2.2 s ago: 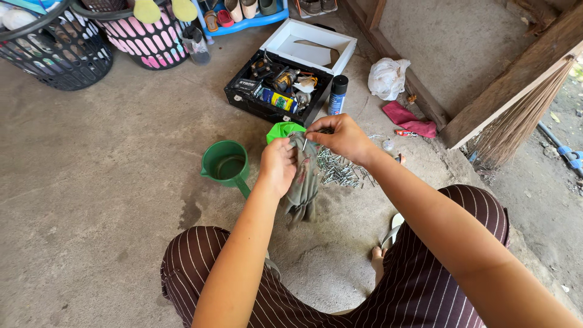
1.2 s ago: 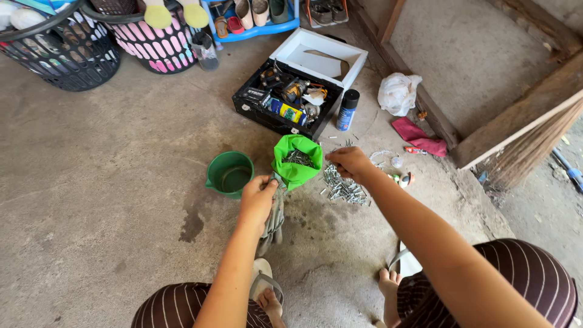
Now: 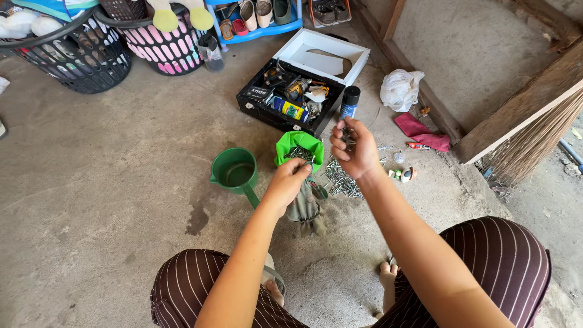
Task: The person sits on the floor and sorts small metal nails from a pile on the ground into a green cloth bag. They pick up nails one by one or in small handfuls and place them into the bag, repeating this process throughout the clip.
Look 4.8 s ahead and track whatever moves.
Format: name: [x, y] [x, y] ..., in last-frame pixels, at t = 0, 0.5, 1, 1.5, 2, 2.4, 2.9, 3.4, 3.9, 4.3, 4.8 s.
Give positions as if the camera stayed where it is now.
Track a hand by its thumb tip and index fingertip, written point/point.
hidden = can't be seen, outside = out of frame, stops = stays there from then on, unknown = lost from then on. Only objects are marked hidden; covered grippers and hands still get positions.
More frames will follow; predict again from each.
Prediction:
dirty gray-green work glove: [305, 202] [289, 205] [302, 187] [304, 183] [304, 201] [298, 192] [304, 199] [306, 189] [318, 188] [294, 179] [295, 178]
handful of metal nails: [349, 138] [329, 151] [322, 152] [315, 153] [320, 153] [314, 174] [322, 169] [329, 164] [332, 157] [334, 153] [326, 146]
left hand: [310, 167]/[311, 172] [306, 163]/[305, 167] [286, 148]/[295, 151] [290, 158]/[296, 157] [300, 164]/[293, 158] [300, 164]/[294, 159] [297, 165]/[293, 162] [314, 159]/[307, 153] [318, 155]/[314, 149] [294, 157]/[289, 153] [289, 154]/[285, 151]
right hand: [347, 119]/[340, 126] [313, 152]/[310, 153] [307, 158]/[306, 160] [300, 155]/[300, 157] [303, 158]/[306, 163] [302, 159]/[309, 173] [305, 158]/[309, 169] [319, 152]/[323, 164] [321, 156]/[327, 163] [325, 139]/[330, 150] [320, 138]/[313, 141]

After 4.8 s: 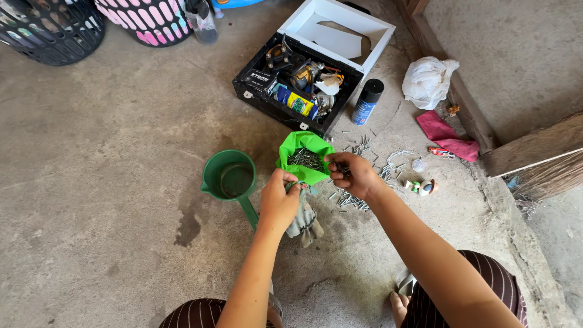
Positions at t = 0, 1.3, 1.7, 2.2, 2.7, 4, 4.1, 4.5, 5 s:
dirty gray-green work glove: [303, 216] [333, 225] [326, 225] [328, 228] [321, 215] [327, 211] [326, 208] [340, 232] [334, 230]
handful of metal nails: [343, 169] [372, 202] [360, 196] [361, 198] [352, 206] [369, 198] [369, 192] [365, 194] [370, 198]
left hand: [298, 183]/[292, 178] [331, 180]/[331, 180] [328, 185]/[328, 185] [330, 191]/[333, 189] [310, 179]/[318, 177] [319, 184]/[324, 182] [315, 183]/[321, 177] [332, 200]/[333, 186] [336, 203]/[328, 191]
right hand: [336, 158]/[327, 160] [362, 183]/[354, 185] [341, 189]/[338, 191] [340, 195]/[333, 189] [331, 216]/[333, 213] [344, 204]/[343, 201] [343, 198]/[343, 197] [340, 197]/[338, 196] [346, 204]/[345, 199]

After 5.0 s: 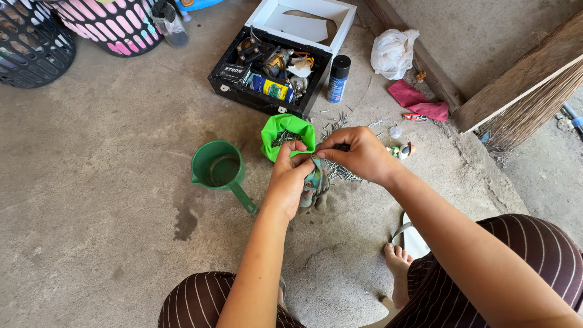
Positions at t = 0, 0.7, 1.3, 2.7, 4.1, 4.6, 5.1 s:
dirty gray-green work glove: [314, 182] [313, 181] [316, 194] [296, 185] [320, 175] [293, 176] [311, 186]
handful of metal nails: [341, 148] [344, 142] [339, 140] [331, 147] hidden hidden [327, 153]
left hand: [313, 158]/[304, 149] [304, 154]/[296, 149] [302, 167]/[291, 163] [301, 147]/[307, 151] [294, 155]/[306, 130] [277, 142]/[290, 143] [291, 155]/[298, 156]
right hand: [321, 156]/[320, 153] [325, 151]/[324, 150] [322, 147]/[324, 147] [327, 136]/[315, 138] [318, 159]/[321, 165] [317, 156]/[317, 158] [313, 161]/[312, 156]

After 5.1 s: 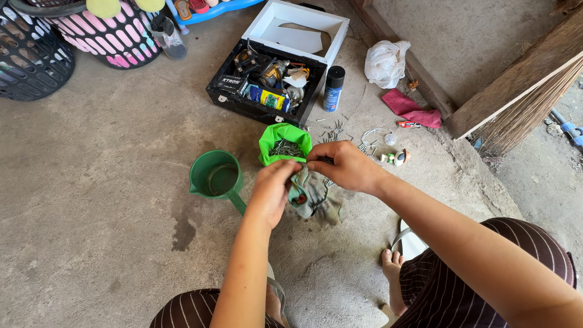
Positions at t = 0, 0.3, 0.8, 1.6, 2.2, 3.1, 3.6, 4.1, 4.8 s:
dirty gray-green work glove: [310, 193] [309, 201] [299, 191] [282, 200] [290, 196] [308, 201] [294, 177] [293, 200] [320, 190]
handful of metal nails: [325, 160] [321, 165] [328, 160] [336, 155] [321, 147] [344, 145] [342, 155] hidden hidden
left hand: [290, 163]/[297, 163] [310, 177]/[300, 174] [288, 170]/[281, 167] [277, 176]/[276, 168] [280, 164]/[287, 165] [304, 156]/[304, 158] [299, 167]/[285, 141] [288, 158]/[281, 169] [324, 178]/[318, 164]
right hand: [312, 168]/[311, 163] [311, 168]/[314, 166] [327, 154]/[328, 157] [327, 144]/[332, 152] [313, 136]/[300, 141] [336, 126]/[325, 136] [328, 143]/[328, 152] [322, 167]/[324, 176] [321, 167]/[322, 174]

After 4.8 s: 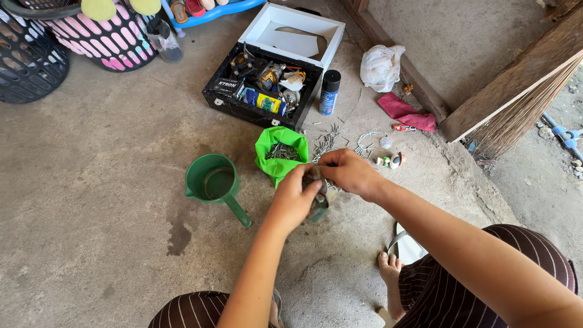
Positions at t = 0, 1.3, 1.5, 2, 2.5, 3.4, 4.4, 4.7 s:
dirty gray-green work glove: [316, 193] [301, 211] [287, 208] [287, 197] [302, 192] [306, 198] stops
handful of metal nails: hidden hidden [334, 165] [317, 151] [324, 164] [325, 172] [335, 154] [336, 153]
left hand: [320, 181]/[314, 167] [292, 184]/[286, 181] [283, 185]/[278, 183] [276, 178]/[275, 177] [302, 161]/[300, 162] [312, 162]/[312, 160] [302, 166]/[300, 161] [296, 177]/[300, 174]
right hand: [317, 170]/[318, 177] [318, 161]/[321, 169] [324, 156]/[328, 163] [310, 141]/[303, 148] [310, 153]/[292, 152] [317, 145]/[308, 162] [319, 163]/[320, 161] [321, 164]/[323, 161]

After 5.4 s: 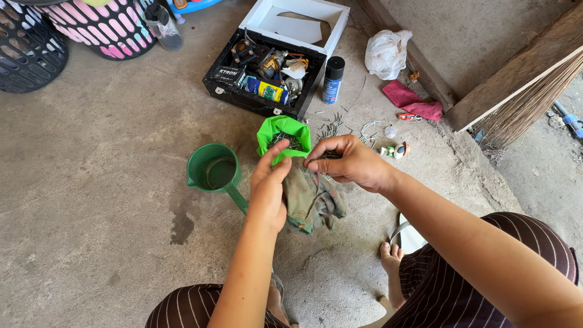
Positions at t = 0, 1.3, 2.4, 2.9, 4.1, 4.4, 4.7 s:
dirty gray-green work glove: [308, 194] [317, 188] [290, 202] [287, 185] [296, 195] [298, 179] [300, 179]
handful of metal nails: [330, 156] [337, 149] [339, 154] [316, 135] [336, 168] [335, 151] [327, 166]
single metal nail: hidden hidden hidden hidden [308, 160] [304, 155] [305, 176]
left hand: [288, 160]/[287, 142] [314, 163]/[310, 152] [281, 178]/[291, 179] [274, 169]/[284, 173] [300, 156]/[296, 155] [294, 155]/[294, 150] [292, 162]/[301, 153]
right hand: [313, 167]/[309, 165] [320, 163]/[317, 161] [329, 142]/[335, 153] [309, 120]/[304, 132] [318, 153]/[316, 163] [318, 161]/[317, 164] [318, 177]/[316, 172]

